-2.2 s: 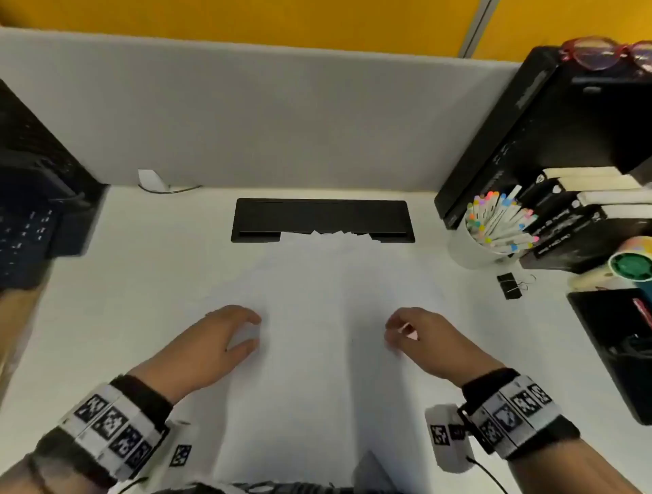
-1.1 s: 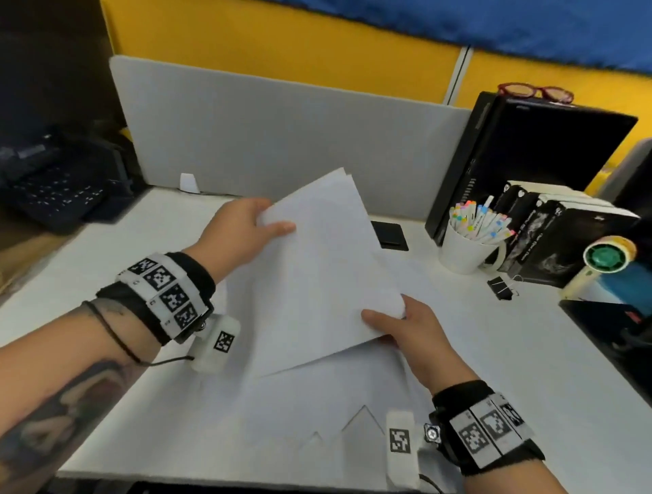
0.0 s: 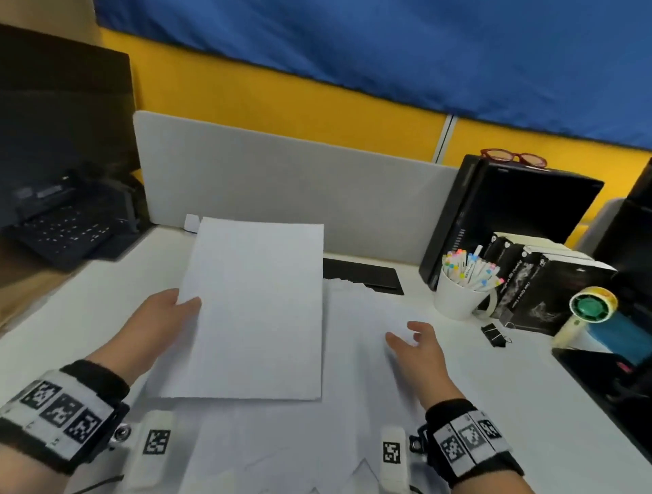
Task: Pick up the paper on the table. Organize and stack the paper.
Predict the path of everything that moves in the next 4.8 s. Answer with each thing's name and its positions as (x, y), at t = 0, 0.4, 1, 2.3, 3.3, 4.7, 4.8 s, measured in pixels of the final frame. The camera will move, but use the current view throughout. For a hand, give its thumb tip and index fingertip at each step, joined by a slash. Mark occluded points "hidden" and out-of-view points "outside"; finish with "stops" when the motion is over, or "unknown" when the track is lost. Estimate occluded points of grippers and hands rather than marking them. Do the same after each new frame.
stack of white paper sheets: (255, 311) (272, 348) (263, 349) (277, 348) (278, 354) (257, 349) (259, 350)
left hand: (203, 297)/(201, 310) (226, 348)/(225, 343) (207, 349)/(216, 346) (241, 372)/(233, 309) (248, 373)/(229, 305) (211, 345)/(200, 325) (215, 347)/(204, 327)
right hand: (386, 331)/(404, 323) (351, 369)/(370, 338) (354, 346)/(354, 340) (377, 361)/(415, 345) (426, 305)/(438, 291) (338, 353)/(340, 355) (332, 367)/(332, 363)

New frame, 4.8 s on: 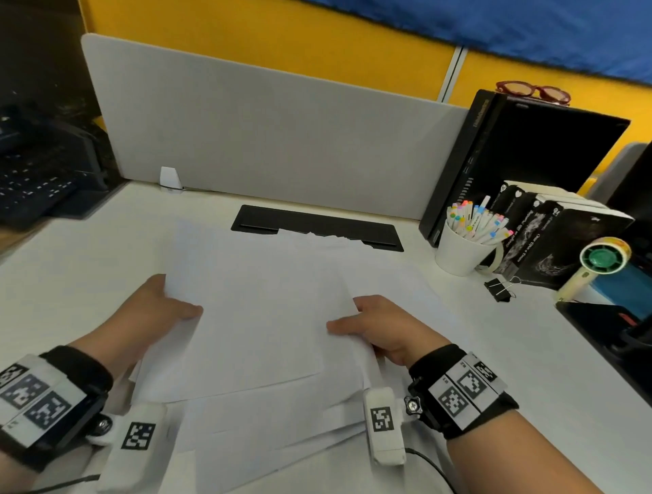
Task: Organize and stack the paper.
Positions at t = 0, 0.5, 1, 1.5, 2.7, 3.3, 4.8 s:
stack of white paper sheets: (250, 311) (245, 312) (255, 321) (254, 320) (282, 327) (282, 231) (263, 305)
left hand: (200, 309)/(187, 288) (190, 297)/(185, 287) (206, 306)/(194, 292) (200, 305)/(186, 289) (212, 256)/(211, 263) (217, 244)/(215, 207) (205, 312)/(201, 309)
right hand: (330, 327)/(330, 323) (425, 252)/(452, 243) (352, 285)/(358, 281) (329, 323)/(341, 328) (354, 288)/(343, 274) (352, 257)/(348, 238) (369, 326)/(405, 296)

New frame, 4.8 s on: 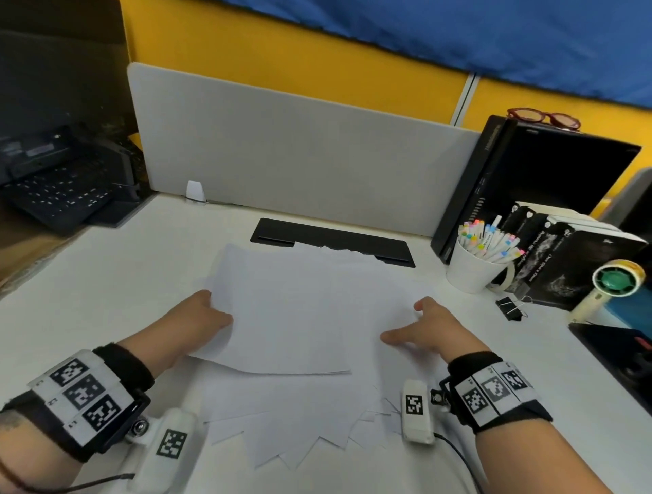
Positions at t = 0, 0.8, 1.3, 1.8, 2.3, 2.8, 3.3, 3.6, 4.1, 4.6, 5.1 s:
stack of white paper sheets: (280, 314) (287, 312) (280, 306) (297, 326) (299, 326) (295, 327) (293, 323) (279, 321) (266, 320) (264, 321) (270, 320)
left hand: (226, 318)/(222, 315) (242, 321)/(240, 318) (230, 318)/(228, 316) (249, 325)/(240, 314) (245, 323)/(235, 314) (238, 317)/(234, 315) (255, 311)/(253, 308) (219, 311)/(200, 295) (207, 313)/(183, 301) (210, 312)/(187, 301) (214, 310)/(198, 304)
right hand: (381, 339)/(416, 311) (403, 321)/(426, 314) (448, 263)/(452, 251) (379, 295)/(383, 293) (394, 319)/(419, 303) (461, 264)/(469, 252) (344, 309)/(345, 304) (385, 309)/(397, 296) (347, 340)/(382, 331) (341, 358)/(338, 340) (333, 360)/(348, 317)

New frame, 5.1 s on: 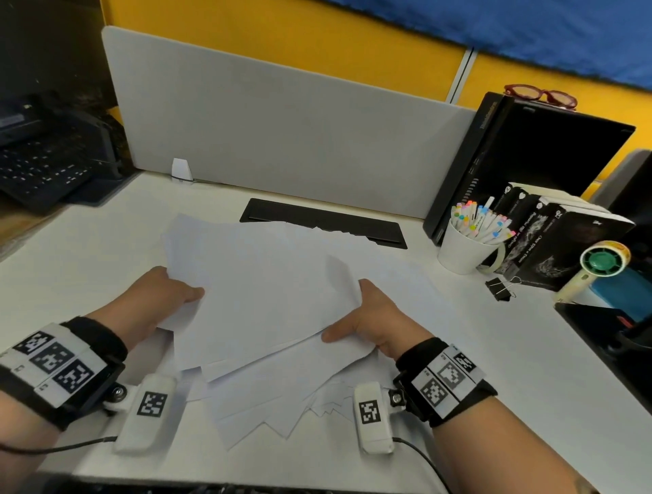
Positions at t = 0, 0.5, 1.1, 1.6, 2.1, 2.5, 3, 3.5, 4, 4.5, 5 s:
stack of white paper sheets: (260, 300) (256, 298) (266, 300) (267, 302) (279, 229) (283, 231) (285, 242) (269, 230) (268, 230) (232, 301) (233, 301)
left hand: (202, 290)/(186, 285) (202, 290)/(185, 283) (229, 291)/(223, 286) (228, 302)/(224, 279) (235, 258)/(233, 227) (239, 206)/(214, 150) (236, 239)/(248, 224) (189, 154)/(197, 120) (234, 242)/(231, 235) (196, 289)/(177, 290) (197, 291)/(178, 291)
right hand: (324, 339)/(339, 297) (410, 261)/(427, 248) (340, 281)/(354, 282) (338, 288)/(339, 300) (343, 251)/(348, 235) (327, 262)/(336, 220) (317, 278)/(320, 255) (326, 263)/(330, 216) (320, 261)/(329, 267) (348, 261)/(349, 287) (361, 272)/(367, 284)

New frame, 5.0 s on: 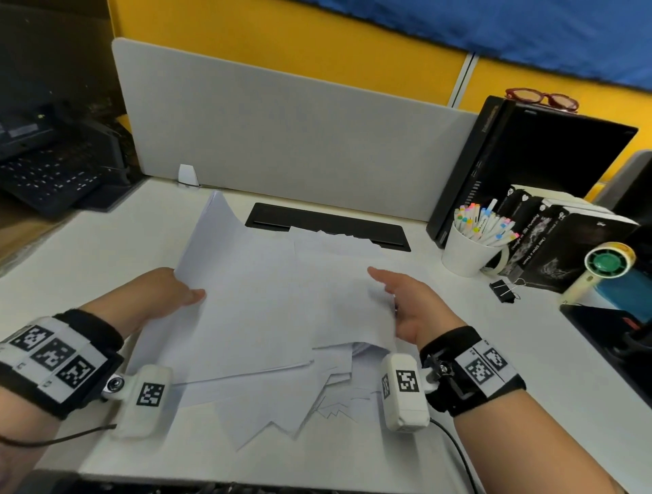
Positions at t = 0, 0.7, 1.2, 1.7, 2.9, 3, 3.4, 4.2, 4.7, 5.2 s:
stack of white paper sheets: (239, 304) (246, 312) (247, 311) (246, 310) (285, 305) (285, 303) (270, 306) (292, 271) (291, 318) (286, 325)
left hand: (205, 294)/(186, 295) (212, 305)/(211, 305) (212, 305)/(212, 304) (209, 305)/(209, 306) (243, 309)/(247, 297) (242, 307)/(246, 297) (253, 293)/(254, 285) (232, 301)/(250, 278) (237, 294)/(243, 288) (242, 296)/(244, 290)
right hand: (366, 274)/(371, 287) (434, 227)/(433, 203) (394, 292)/(405, 287) (404, 279)/(409, 281) (371, 297)/(406, 275) (374, 299)/(404, 275) (314, 327)/(310, 332) (382, 247)/(396, 249) (397, 262)/(406, 254) (378, 285)/(382, 290)

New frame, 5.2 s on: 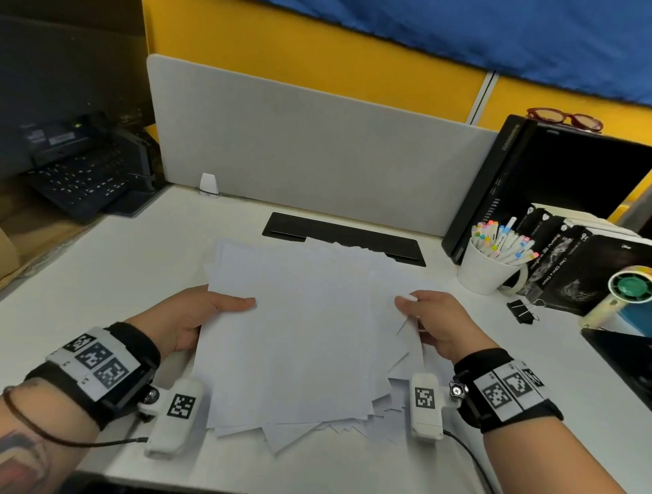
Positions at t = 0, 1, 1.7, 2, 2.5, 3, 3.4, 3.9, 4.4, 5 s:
stack of white paper sheets: (301, 336) (295, 343) (297, 344) (302, 345) (298, 346) (301, 315) (309, 235) (322, 182) (315, 278) (321, 248)
left hand: (259, 305)/(261, 299) (258, 304)/(260, 299) (251, 298)/(252, 297) (251, 296)/(252, 298) (253, 298)/(253, 298) (255, 269)/(253, 244) (250, 228)/(266, 208) (241, 194)/(252, 169) (265, 219)/(264, 182) (277, 220)/(258, 181)
right hand: (394, 300)/(398, 305) (375, 340)/(360, 342) (425, 279)/(425, 277) (390, 304)/(400, 292) (386, 331)/(382, 322) (406, 253)/(371, 268) (385, 257)/(396, 219) (407, 210)/(428, 188) (383, 228)/(396, 213) (378, 226)/(377, 216)

